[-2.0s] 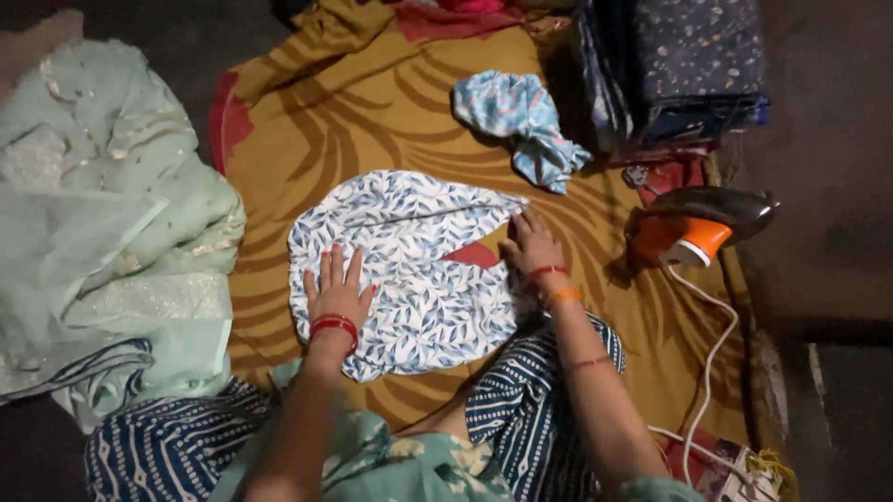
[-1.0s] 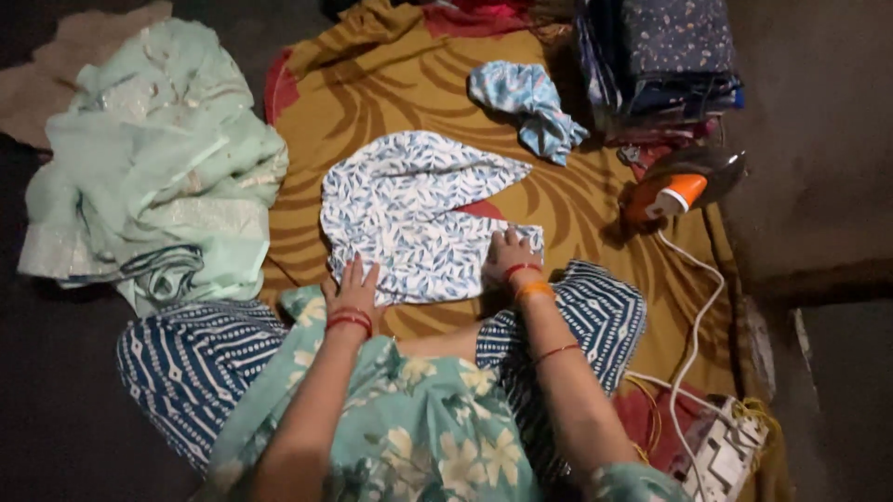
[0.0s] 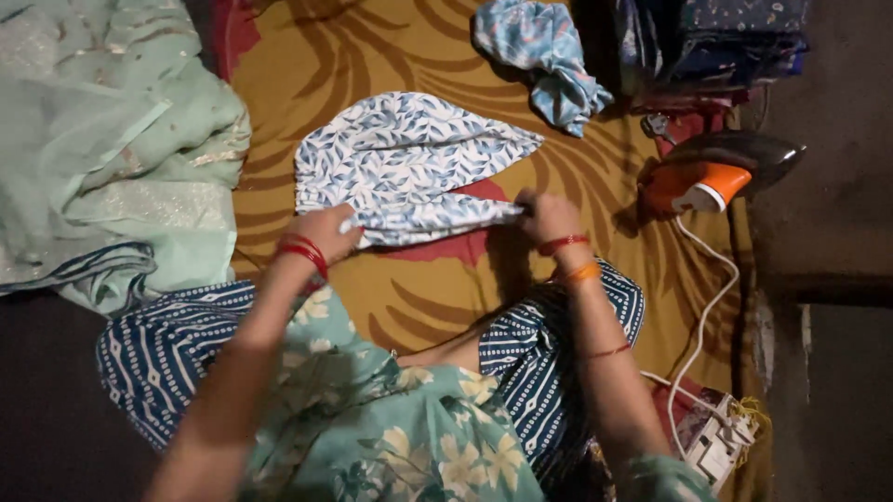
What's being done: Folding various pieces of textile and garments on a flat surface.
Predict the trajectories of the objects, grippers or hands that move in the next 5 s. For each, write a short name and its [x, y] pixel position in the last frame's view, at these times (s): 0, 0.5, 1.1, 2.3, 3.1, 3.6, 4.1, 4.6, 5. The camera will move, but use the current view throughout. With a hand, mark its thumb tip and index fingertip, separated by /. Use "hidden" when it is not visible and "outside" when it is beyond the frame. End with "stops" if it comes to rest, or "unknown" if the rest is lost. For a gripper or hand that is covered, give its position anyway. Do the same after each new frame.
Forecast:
white leaf-print child's pants: [402, 170] [402, 150] [406, 152] [416, 211] [426, 201] [428, 208] [428, 208] [430, 211] [420, 205]
left hand: [357, 229]/[348, 214] [284, 117]/[264, 115] [333, 189]/[293, 159] [399, 229]/[375, 182] [390, 251]/[391, 218] [386, 250]/[387, 244] [383, 246]/[387, 245] [394, 228]/[389, 226] [419, 233]/[401, 171]
right hand: [520, 215]/[520, 203] [509, 130]/[513, 105] [507, 150]/[512, 139] [422, 205]/[445, 170] [504, 211]/[512, 204] [490, 238]/[488, 234] [484, 239]/[484, 236] [475, 238]/[480, 233] [419, 215]/[439, 164]

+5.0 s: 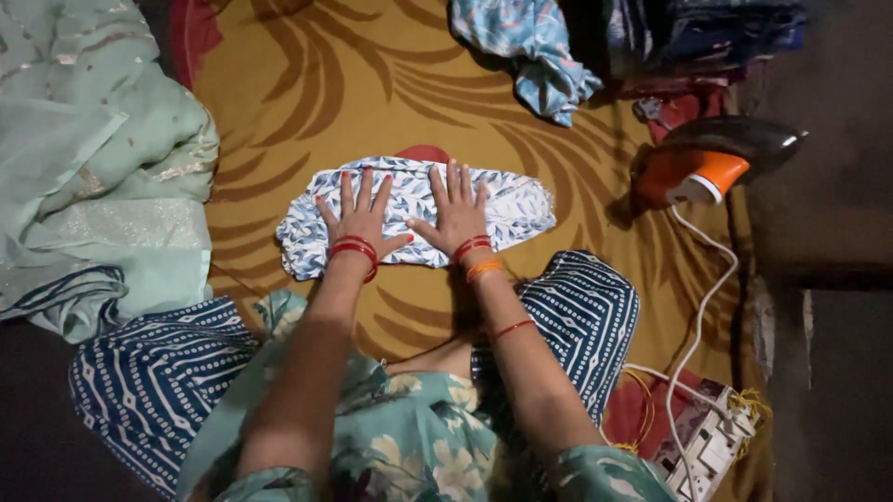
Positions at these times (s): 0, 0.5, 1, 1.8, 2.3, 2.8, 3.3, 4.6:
white leaf-print child's pants: [413, 209] [413, 209] [413, 209] [413, 209] [413, 209] [413, 209] [404, 204] [395, 168]
left hand: [409, 240]/[386, 175] [404, 237]/[381, 172] [404, 246]/[383, 177] [400, 258]/[378, 193] [376, 245]/[356, 199] [368, 235]/[341, 191] [323, 235]/[272, 200] [320, 203]/[337, 182]
right hand: [408, 222]/[426, 167] [413, 205]/[424, 169] [400, 211]/[419, 164] [470, 198]/[499, 168] [414, 225]/[424, 184] [400, 229]/[411, 186] [416, 236]/[422, 195] [468, 208]/[473, 198]

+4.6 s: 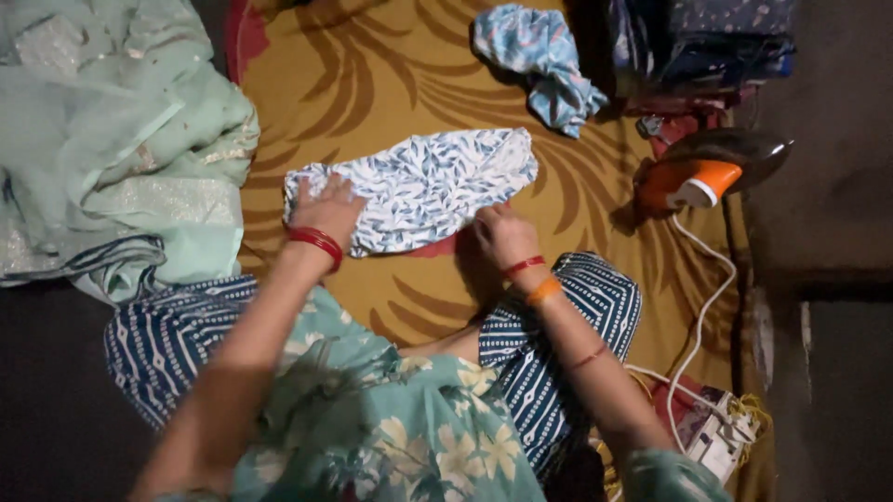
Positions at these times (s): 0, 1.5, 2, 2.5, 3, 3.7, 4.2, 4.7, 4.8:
white leaf-print child's pants: [413, 190] [382, 195] [346, 210] [342, 217] [348, 200] [348, 200] [360, 201] [469, 192] [502, 192]
left hand: [343, 217]/[359, 199] [413, 251]/[409, 237] [318, 216]/[319, 215] [296, 235]/[275, 207] [352, 212]/[333, 176] [354, 227]/[336, 188] [336, 231]/[297, 191] [436, 233]/[422, 189] [453, 237]/[445, 194]
right hand: [478, 229]/[483, 221] [436, 176]/[449, 155] [362, 226]/[354, 206] [366, 227]/[366, 188] [358, 206]/[358, 170] [378, 227]/[388, 189] [410, 229]/[418, 207] [533, 206]/[525, 192] [562, 205]/[560, 195]

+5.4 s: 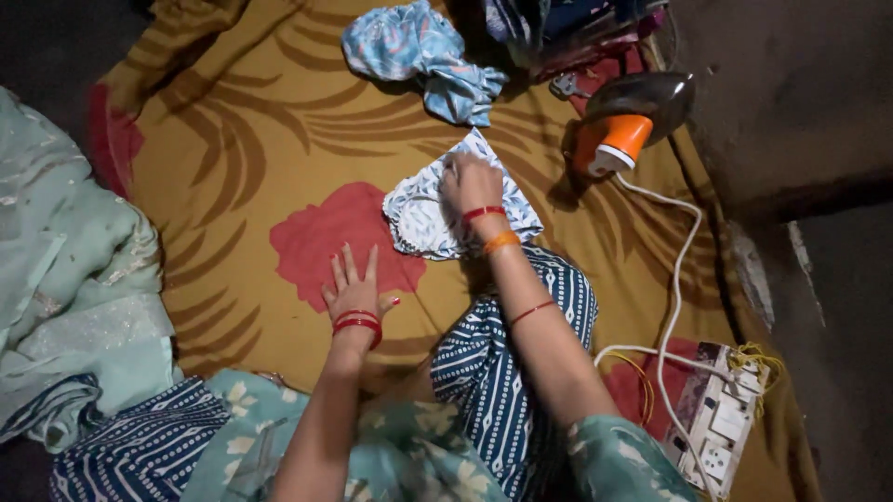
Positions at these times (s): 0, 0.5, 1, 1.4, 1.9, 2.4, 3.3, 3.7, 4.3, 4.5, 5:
light blue printed child's pants: [421, 59] [412, 55] [332, 238] [339, 253] [329, 254] [324, 266] [201, 178] [272, 254] [274, 255] [278, 258] [295, 250]
left hand: [397, 301]/[372, 246] [400, 299]/[375, 243] [329, 339]/[331, 308] [303, 314]/[305, 287] [302, 282]/[297, 234] [276, 311]/[272, 278] [104, 253]/[94, 250] [250, 351]/[273, 344] [290, 306]/[275, 287] [243, 312]/[198, 312] [270, 312]/[269, 308]
right hand: [447, 172]/[449, 162] [396, 128]/[399, 80] [356, 338]/[349, 332] [361, 237]/[345, 221] [342, 270]/[319, 250] [336, 270]/[312, 264] [306, 158]/[300, 160] [369, 272]/[360, 260] [340, 306]/[332, 271] [355, 289]/[356, 276] [373, 271]/[379, 266]

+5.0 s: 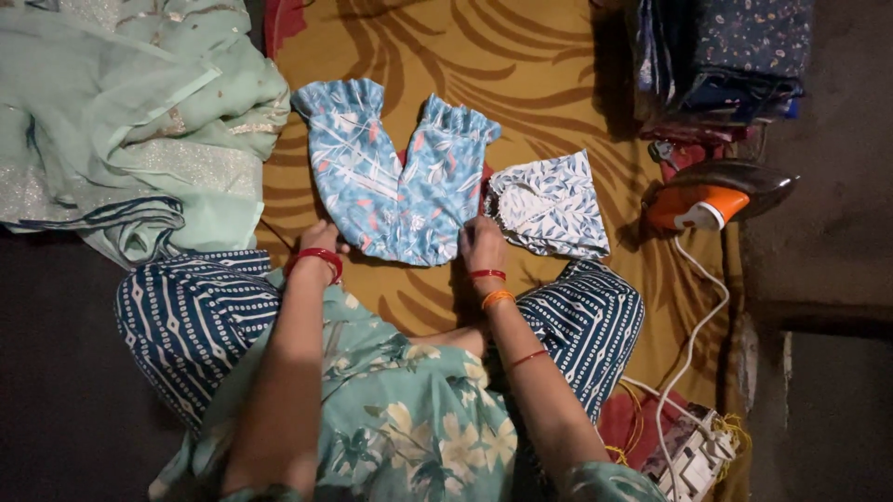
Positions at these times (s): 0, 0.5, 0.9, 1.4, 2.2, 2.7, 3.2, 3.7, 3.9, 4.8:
left hand: [336, 224]/[336, 219] [336, 228]/[337, 225] [329, 223]/[333, 221] [332, 222]/[332, 227] [394, 243]/[389, 206] [389, 231]/[384, 217] [402, 225]/[376, 175] [403, 224]/[378, 175] [403, 225]/[377, 176] [375, 168]/[355, 132]
right hand: [462, 229]/[469, 227] [468, 229]/[475, 227] [417, 255]/[428, 235] [430, 259]/[431, 251] [463, 212]/[470, 212] [456, 200]/[469, 198] [421, 184]/[442, 148] [389, 189]/[403, 150] [391, 169]/[408, 130] [390, 190]/[413, 156]

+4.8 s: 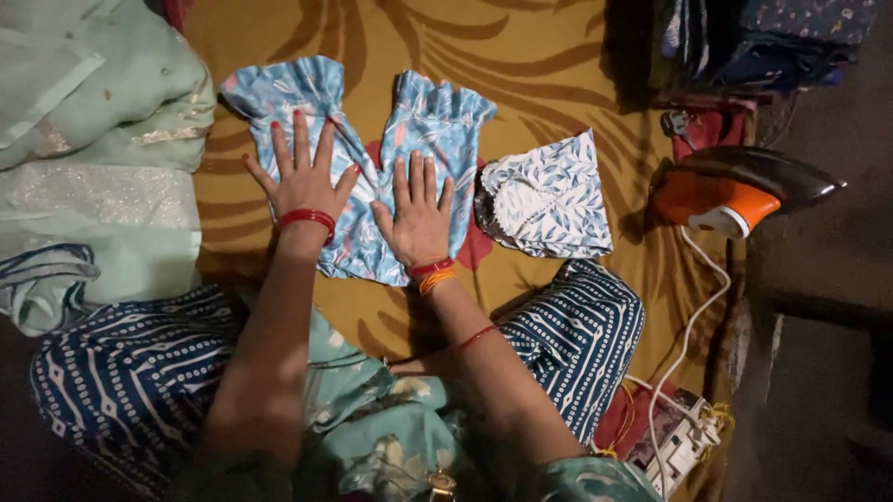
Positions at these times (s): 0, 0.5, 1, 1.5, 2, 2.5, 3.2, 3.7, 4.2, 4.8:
light blue printed child's pants: [366, 179] [366, 179] [388, 185] [383, 177] [394, 185] [436, 234] [509, 199] [391, 247] [380, 220] [380, 220]
left hand: [356, 169]/[327, 122] [343, 211]/[314, 165] [386, 218]/[372, 181] [387, 263]/[381, 237] [372, 274]/[412, 233] [420, 274]/[427, 223] [551, 257]/[539, 160] [265, 241]/[218, 208] [361, 250]/[331, 187] [358, 253]/[330, 190]
right hand: [376, 202]/[403, 158] [381, 211]/[412, 162] [375, 250]/[393, 217] [398, 299]/[407, 244] [452, 252]/[444, 228] [529, 207]/[530, 200] [516, 259]/[543, 241] [427, 280]/[436, 261] [391, 240]/[409, 188] [404, 236]/[420, 187]

